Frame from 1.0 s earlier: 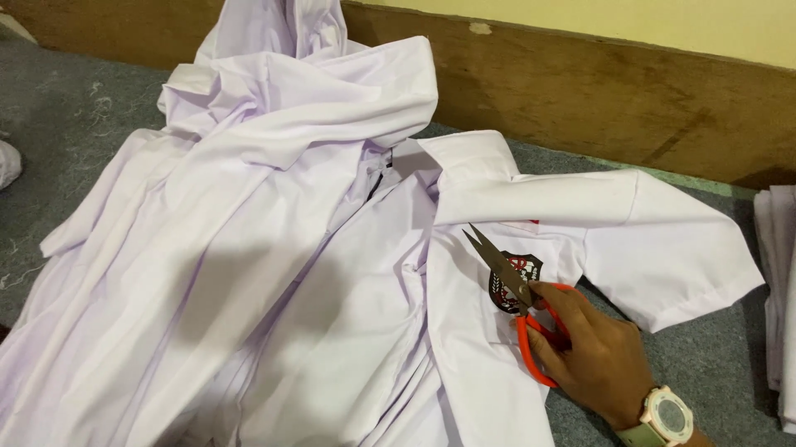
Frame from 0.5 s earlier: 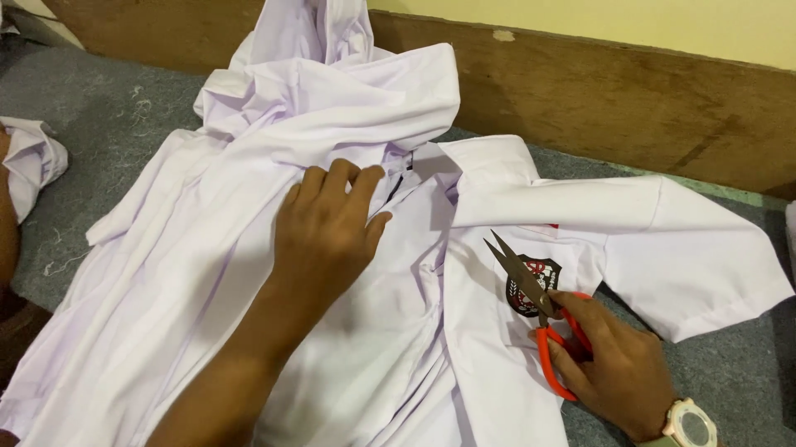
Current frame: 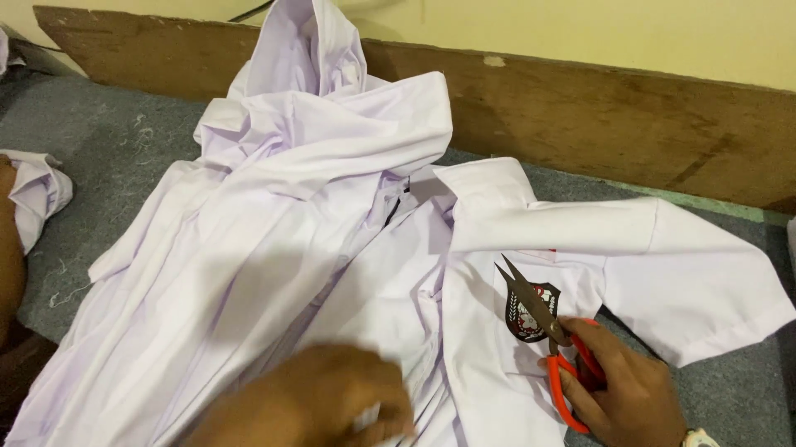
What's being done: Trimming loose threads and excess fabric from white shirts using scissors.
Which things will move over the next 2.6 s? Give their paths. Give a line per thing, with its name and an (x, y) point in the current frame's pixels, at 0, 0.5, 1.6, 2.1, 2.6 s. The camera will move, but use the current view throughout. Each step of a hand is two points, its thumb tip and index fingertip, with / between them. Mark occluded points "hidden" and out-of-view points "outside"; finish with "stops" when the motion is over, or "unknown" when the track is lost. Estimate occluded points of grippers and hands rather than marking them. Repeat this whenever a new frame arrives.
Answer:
left hand: (381, 406)/(378, 411) outside/(359, 403) (469, 262)/(474, 253) (467, 265)/(471, 261) (456, 265)/(462, 262)

